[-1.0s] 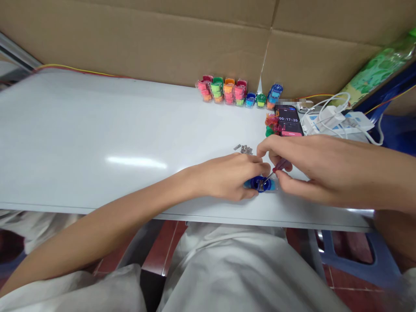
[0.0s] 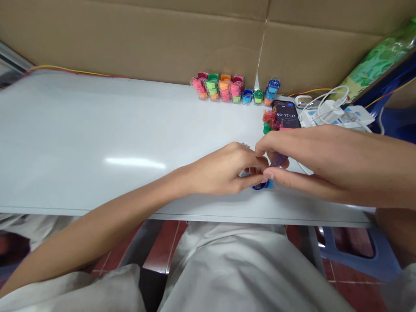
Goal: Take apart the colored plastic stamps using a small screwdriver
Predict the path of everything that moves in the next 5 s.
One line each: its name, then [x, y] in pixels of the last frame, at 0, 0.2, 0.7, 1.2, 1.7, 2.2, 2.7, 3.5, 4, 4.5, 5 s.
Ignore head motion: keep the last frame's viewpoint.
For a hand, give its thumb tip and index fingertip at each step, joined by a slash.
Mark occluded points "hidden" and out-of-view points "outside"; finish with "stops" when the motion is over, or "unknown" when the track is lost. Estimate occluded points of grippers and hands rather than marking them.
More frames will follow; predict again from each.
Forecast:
blue plastic stamp: [261, 184] [261, 183] [261, 183] [259, 184] [258, 184] [259, 185] [259, 184] [258, 183] [257, 185] [255, 162] [242, 148]
small purple-handled screwdriver: [276, 162] [279, 161] [278, 161] [273, 159] [275, 157] [271, 156] [271, 164] [273, 155] [272, 156] [274, 141] [277, 123]
left hand: [266, 178]/[265, 185] [266, 178]/[265, 185] [265, 177]/[266, 185] [268, 177]/[263, 182] [263, 177]/[268, 181] [267, 178]/[263, 180] [269, 178]/[259, 181] [264, 178]/[268, 181] [268, 177]/[261, 179] [251, 165]/[258, 161] [240, 145]/[246, 145]
right hand: [275, 177]/[275, 171] [273, 177]/[274, 169] [273, 175]/[279, 169] [277, 174]/[263, 168] [278, 164]/[271, 167] [277, 168]/[270, 171] [285, 170]/[268, 181] [275, 160]/[285, 171] [275, 159]/[282, 174] unknown

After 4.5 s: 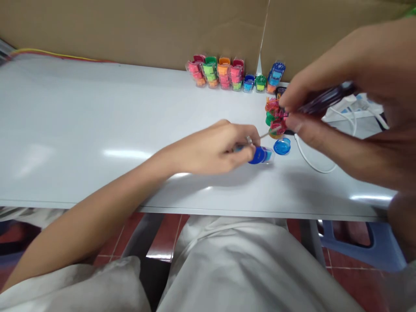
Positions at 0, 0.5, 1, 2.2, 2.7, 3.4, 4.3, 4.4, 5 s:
blue plastic stamp: [257, 155] [242, 140] [243, 140] [245, 137] [244, 121] [244, 116] [227, 123] [227, 124] [231, 133]
small purple-handled screwdriver: [280, 131] [285, 110] [289, 104] [280, 112] hidden hidden hidden [278, 147] [276, 142]
left hand: [253, 158]/[260, 154] [240, 137]/[247, 137] [246, 136]/[249, 139] [243, 136]/[250, 136] [238, 117]/[246, 115] [240, 116]/[246, 111] [241, 108]/[242, 114] [240, 108]/[240, 113] [240, 118]/[244, 115]

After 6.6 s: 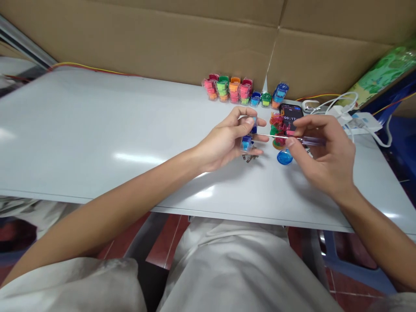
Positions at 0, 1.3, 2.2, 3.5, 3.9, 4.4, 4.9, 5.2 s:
blue plastic stamp: [249, 135] [255, 139] [251, 135] [252, 134] [250, 129] [242, 136] [234, 111] [243, 119]
small purple-handled screwdriver: [293, 139] [299, 140] [302, 142] [304, 142] [304, 141] [300, 137] stops
left hand: [257, 123]/[255, 116] [266, 125]/[259, 120] [260, 143]/[268, 130] [256, 143]/[259, 130] [256, 124]/[254, 124] [259, 121]/[255, 126] [246, 109]/[240, 114] [255, 109]/[251, 116]
right hand: [288, 141]/[293, 126] [292, 141]/[299, 126] [299, 144]/[296, 143] [303, 145]/[299, 145] [303, 143]/[300, 143] [302, 138]/[296, 135] [304, 140]/[299, 137] [304, 142]/[298, 139]

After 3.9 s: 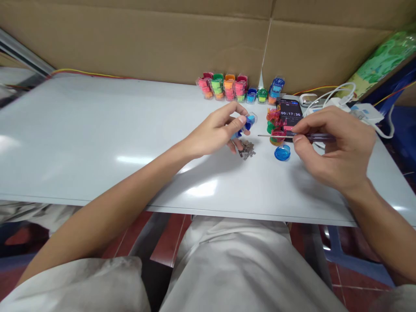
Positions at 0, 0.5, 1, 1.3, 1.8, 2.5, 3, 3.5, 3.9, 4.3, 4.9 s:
blue plastic stamp: [244, 127] [236, 134] [229, 109] [238, 116] [236, 118] [252, 89] stops
small purple-handled screwdriver: [298, 136] [295, 132] [297, 132] [296, 133] [299, 130] [303, 125] [305, 125] [303, 124] [301, 125] [334, 131] [277, 151]
green plastic stamp: [262, 96] [262, 96] [262, 96] [262, 96] [262, 96] [262, 96] [261, 97] [239, 123] [231, 118] [253, 142] [266, 157]
left hand: [250, 120]/[248, 121] [252, 118]/[250, 123] [241, 106]/[235, 112] [250, 106]/[247, 113] [228, 126]/[237, 121] [246, 99]/[251, 93] [249, 108]/[260, 101] [247, 130]/[230, 129] [232, 124]/[234, 113] [261, 138]/[260, 127] [276, 152]/[279, 144]
right hand: [297, 138]/[293, 138] [297, 133]/[290, 130] [298, 135]/[292, 132] [299, 136]/[292, 134] [302, 135]/[294, 132] [307, 129]/[298, 127] [307, 128]/[300, 124] [303, 132]/[303, 123] [299, 132]/[303, 122] [332, 111]/[332, 98] [261, 176]/[263, 141]

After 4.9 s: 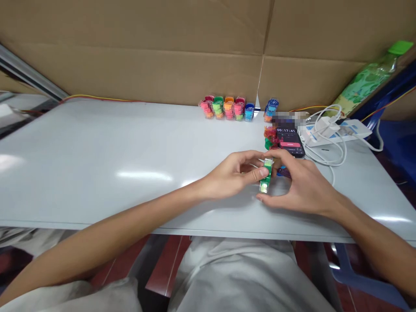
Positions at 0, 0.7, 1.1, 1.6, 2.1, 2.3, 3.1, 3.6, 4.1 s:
small purple-handled screwdriver: [276, 169] [339, 145] [336, 152] [323, 164] [300, 150] [303, 162] [308, 165] [302, 165] [301, 157]
green plastic stamp: [266, 175] [311, 138] [304, 141] [292, 156] [254, 162] [259, 165] [259, 162] [257, 164] [255, 162]
left hand: [275, 172]/[277, 162] [288, 171]/[282, 170] [286, 171]/[284, 166] [281, 187]/[288, 172] [263, 165]/[263, 158] [258, 167]/[267, 159] [258, 159]/[269, 157] [259, 159]/[265, 154] [259, 154]/[261, 145]
right hand: [261, 193]/[262, 159] [290, 161]/[311, 117] [289, 165]/[305, 117] [281, 184]/[292, 135] [296, 159]/[286, 145] [298, 171]/[296, 153] [310, 173]/[311, 153] [300, 166]/[305, 157] [295, 159]/[299, 159]

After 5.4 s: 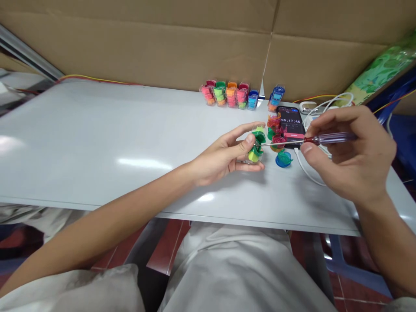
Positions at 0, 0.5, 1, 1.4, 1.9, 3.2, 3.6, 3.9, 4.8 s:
small purple-handled screwdriver: [311, 140] [307, 142] [294, 144] [290, 146] [291, 144] [305, 139] [305, 140] [304, 141] [304, 136]
green plastic stamp: [257, 145] [256, 145] [248, 139] [250, 139] [248, 140] [224, 127] [224, 130] [228, 130] [252, 91]
left hand: [260, 135]/[265, 124] [260, 135]/[266, 125] [252, 145]/[250, 120] [256, 133]/[257, 132] [248, 132]/[247, 135] [227, 125]/[226, 115] [219, 126]/[219, 123] [221, 138]/[224, 129] [249, 98]/[253, 94]
right hand: [300, 144]/[310, 127] [300, 142]/[308, 129] [291, 150]/[293, 137] [287, 151]/[286, 144] [291, 149]/[290, 140] [304, 142]/[306, 132] [305, 144]/[306, 134] [303, 144]/[304, 135] [306, 137]/[305, 136]

